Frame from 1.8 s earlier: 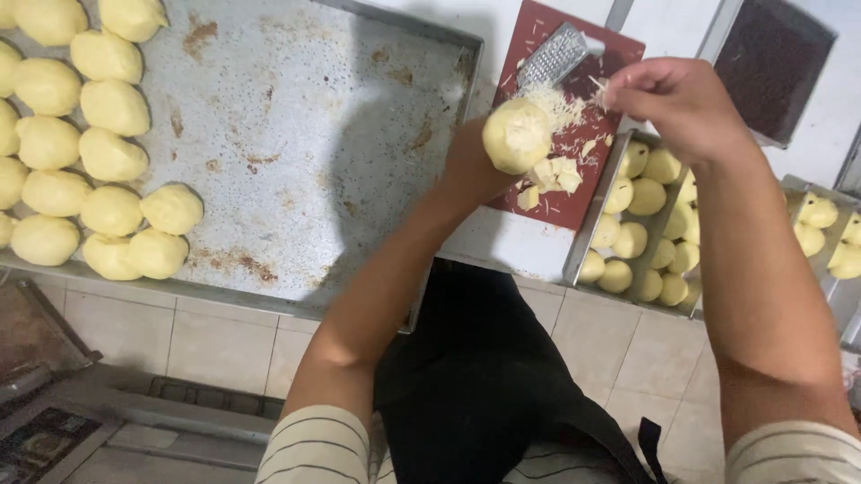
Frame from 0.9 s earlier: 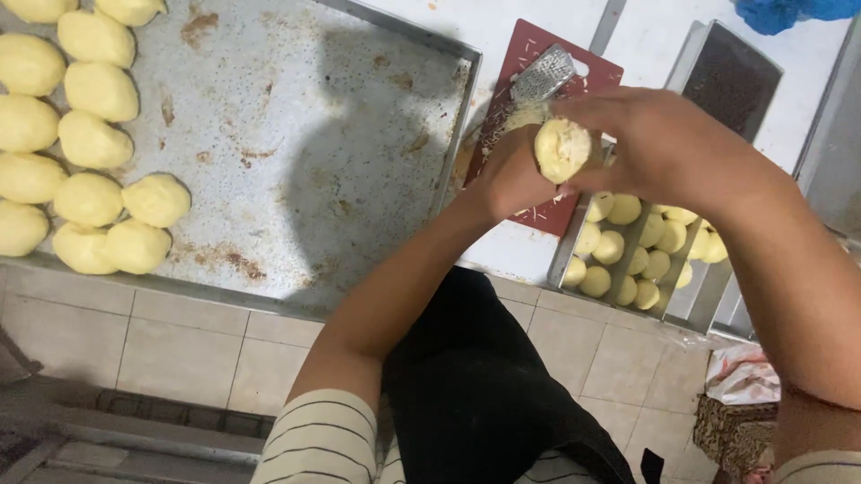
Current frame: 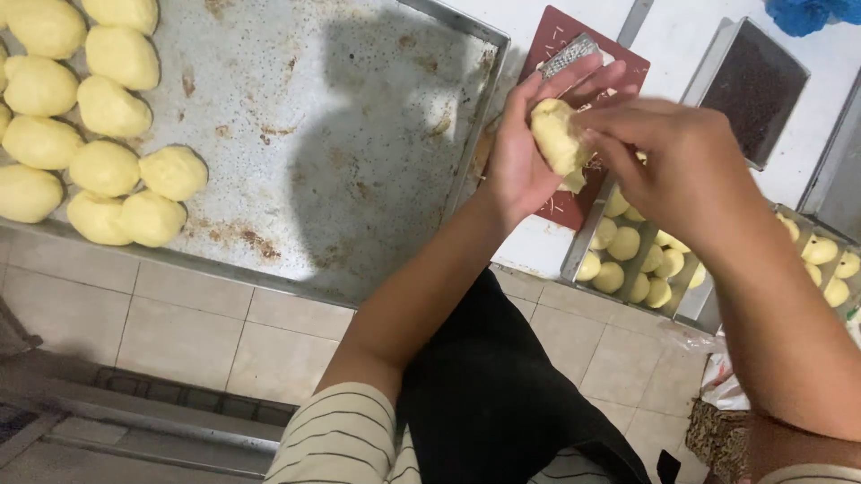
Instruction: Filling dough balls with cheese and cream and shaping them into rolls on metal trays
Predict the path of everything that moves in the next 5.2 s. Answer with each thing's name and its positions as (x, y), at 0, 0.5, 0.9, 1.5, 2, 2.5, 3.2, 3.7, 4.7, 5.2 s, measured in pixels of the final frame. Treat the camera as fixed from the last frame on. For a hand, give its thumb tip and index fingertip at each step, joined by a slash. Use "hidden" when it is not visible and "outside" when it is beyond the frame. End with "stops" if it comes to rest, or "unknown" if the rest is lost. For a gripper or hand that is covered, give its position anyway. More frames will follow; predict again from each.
pale yellow dough ball: (558, 137) (552, 150) (542, 160) (542, 160) (537, 156) (530, 160) (536, 162) (528, 143) (524, 158) (538, 160)
left hand: (539, 72)/(605, 62) (537, 86)/(598, 90) (529, 81)/(604, 78) (532, 83)/(605, 81) (515, 87)/(580, 63) (510, 84)/(577, 70) (524, 90)/(578, 107) (502, 90)/(559, 86) (505, 100)/(566, 96) (512, 102)/(576, 101)
right hand: (589, 146)/(577, 123) (578, 182)/(555, 140) (580, 182)/(552, 153) (563, 170)/(546, 156) (557, 163)/(556, 134) (558, 182)/(539, 150) (564, 181)/(531, 147) (535, 209)/(527, 134) (566, 189)/(535, 163) (557, 159)/(541, 139)

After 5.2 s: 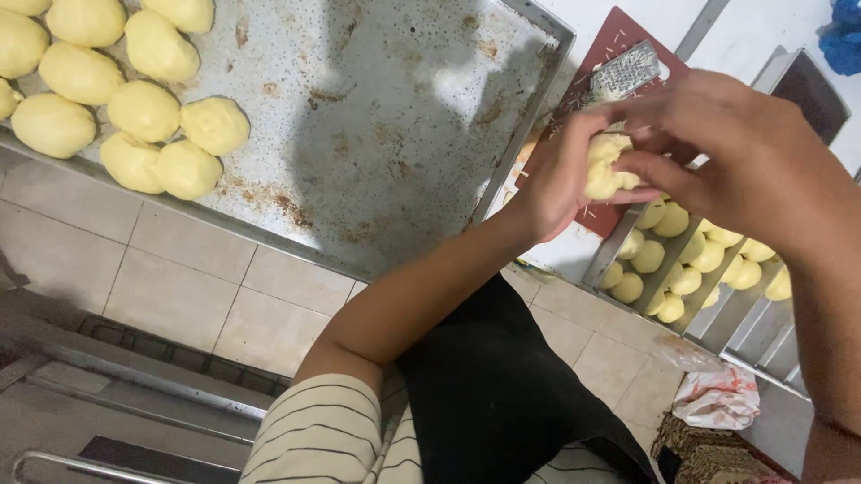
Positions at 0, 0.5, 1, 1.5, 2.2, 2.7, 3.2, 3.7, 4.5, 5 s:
pale yellow dough ball: (607, 165) (600, 163) (575, 162) (579, 175) (579, 168) (573, 169) (578, 179) (583, 195) (561, 194) (565, 194)
left hand: (591, 103)/(651, 111) (574, 107)/(629, 113) (559, 113)/(626, 117) (564, 129)/(602, 142) (563, 125)/(596, 138) (559, 126)/(597, 131) (572, 128)/(608, 139) (579, 138)/(623, 164) (556, 129)/(610, 147) (562, 135)/(623, 140)
right hand: (631, 167)/(621, 145) (630, 172)/(625, 157) (604, 179)/(592, 166) (591, 224)/(568, 149) (583, 211)/(573, 145) (608, 198)/(582, 165) (593, 189)/(584, 175) (620, 196)/(592, 188) (579, 204)/(565, 192) (597, 207)/(584, 193)

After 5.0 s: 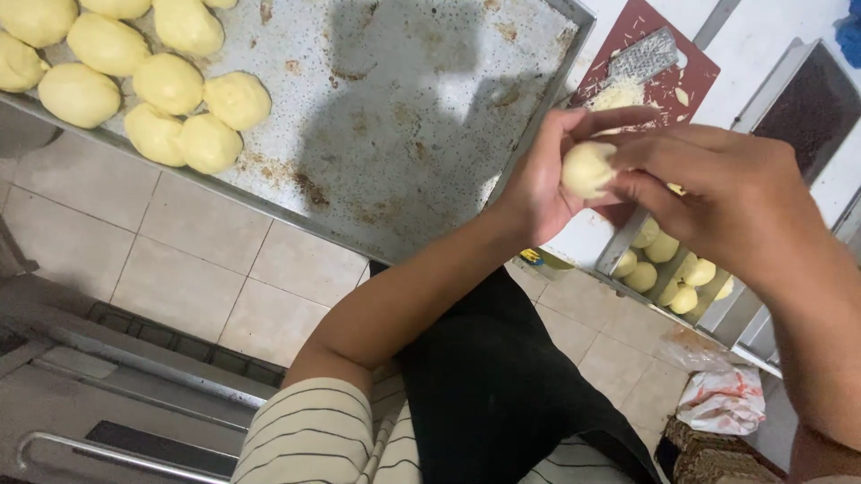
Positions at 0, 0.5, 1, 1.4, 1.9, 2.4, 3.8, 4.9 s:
pale yellow dough ball: (589, 169) (588, 171) (586, 159) (582, 157) (582, 171) (577, 176) (563, 184) (566, 176)
left hand: (587, 111)/(649, 116) (586, 108)/(661, 119) (585, 108)/(649, 109) (577, 108)/(636, 106) (572, 101)/(634, 104) (568, 101)/(630, 98) (564, 107)/(629, 95) (552, 100)/(619, 72)
right hand: (623, 181)/(610, 166) (629, 190)/(605, 187) (613, 186)/(603, 165) (624, 193)/(590, 170) (602, 175)/(584, 160) (622, 184)/(599, 178) (584, 192)/(573, 173) (594, 181)/(581, 171)

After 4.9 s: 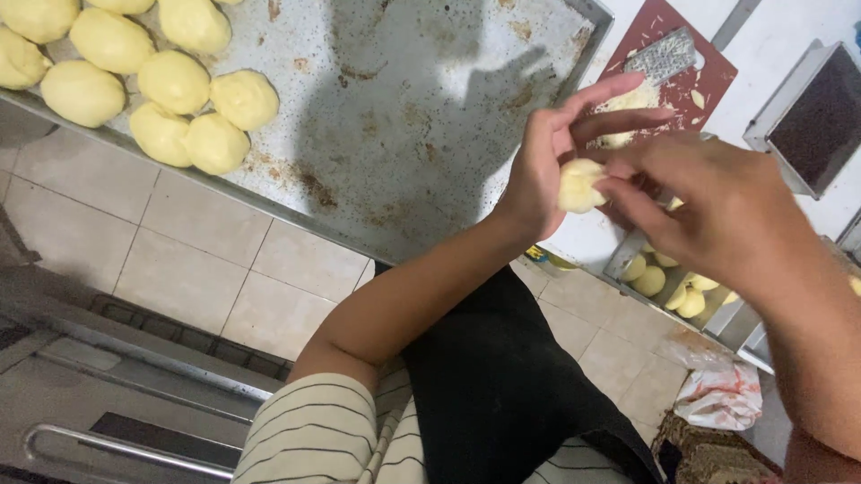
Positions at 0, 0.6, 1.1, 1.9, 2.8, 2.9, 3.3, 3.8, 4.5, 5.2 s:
pale yellow dough ball: (581, 186) (578, 181) (578, 181) (591, 165) (580, 163) (583, 165) (583, 160) (582, 157) (574, 145) (581, 146)
left hand: (569, 107)/(638, 79) (563, 103)/(627, 64) (563, 101)/(626, 72) (571, 104)/(635, 82) (570, 102)/(628, 97) (579, 106)/(637, 101) (579, 97)/(642, 94) (571, 95)/(633, 89) (557, 91)/(626, 68) (566, 93)/(635, 69)
right hand: (611, 192)/(598, 181) (592, 189)/(589, 173) (592, 191)/(576, 166) (611, 176)/(602, 172) (643, 153)/(608, 147) (630, 158)/(606, 151) (591, 190)/(586, 148) (642, 148)/(623, 137) (610, 160)/(620, 149) (599, 167)/(598, 151)

